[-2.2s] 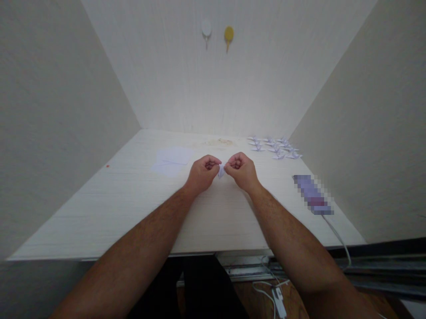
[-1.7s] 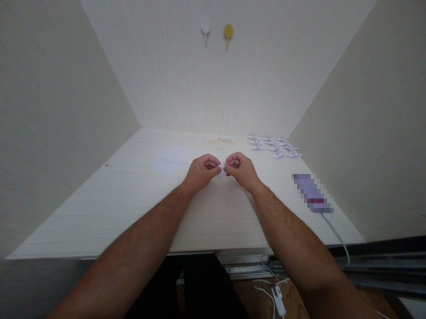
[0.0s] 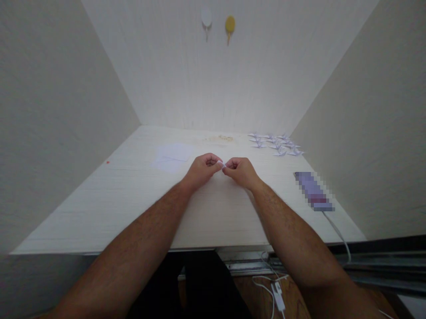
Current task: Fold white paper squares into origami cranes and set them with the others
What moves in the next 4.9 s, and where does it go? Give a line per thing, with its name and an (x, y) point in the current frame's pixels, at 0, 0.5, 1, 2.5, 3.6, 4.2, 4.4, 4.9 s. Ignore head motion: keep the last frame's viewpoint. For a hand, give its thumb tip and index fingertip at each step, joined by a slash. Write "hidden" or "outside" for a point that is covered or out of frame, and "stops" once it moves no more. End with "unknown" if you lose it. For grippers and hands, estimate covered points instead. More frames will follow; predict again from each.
right hand: (223, 169)/(225, 171) (224, 163)/(225, 168) (220, 165)/(223, 161) (226, 162)/(224, 158) (228, 163)/(227, 163) (230, 164)/(229, 164) stops

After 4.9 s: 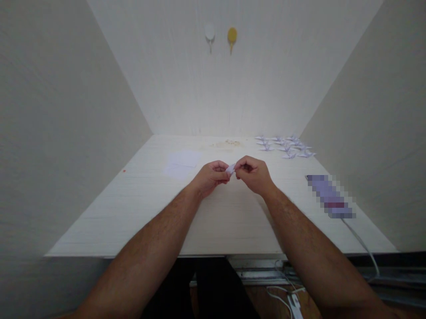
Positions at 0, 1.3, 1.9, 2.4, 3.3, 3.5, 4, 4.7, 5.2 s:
left hand: (233, 176)/(229, 171) (233, 172)/(229, 170) (234, 173)/(229, 170) (228, 167)/(224, 165) (232, 169)/(228, 168) (232, 170)/(228, 169) (232, 172)/(228, 165) (234, 177)/(232, 171) (229, 176)/(230, 173)
right hand: (237, 171)/(236, 170) (238, 166)/(240, 164) (237, 166)/(236, 161) (232, 165)/(237, 165) (234, 169)/(235, 164) (236, 169)/(234, 158) (234, 168)/(236, 165) (236, 174)/(235, 174) (234, 173)/(233, 172)

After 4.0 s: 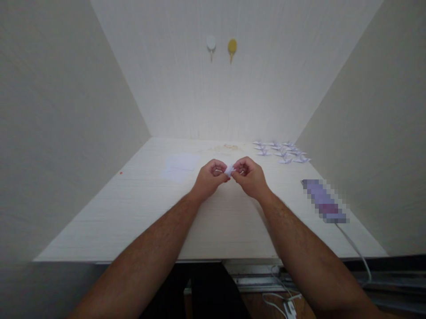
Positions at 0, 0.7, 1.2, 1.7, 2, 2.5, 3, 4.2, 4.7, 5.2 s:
left hand: (230, 176)/(226, 169) (232, 181)/(230, 175) (227, 180)/(228, 177) (232, 180)/(229, 181) (234, 177)/(230, 179) (232, 174)/(229, 176) (230, 177)/(227, 179) (229, 172)/(228, 174) stops
right hand: (232, 172)/(234, 169) (234, 178)/(233, 177) stops

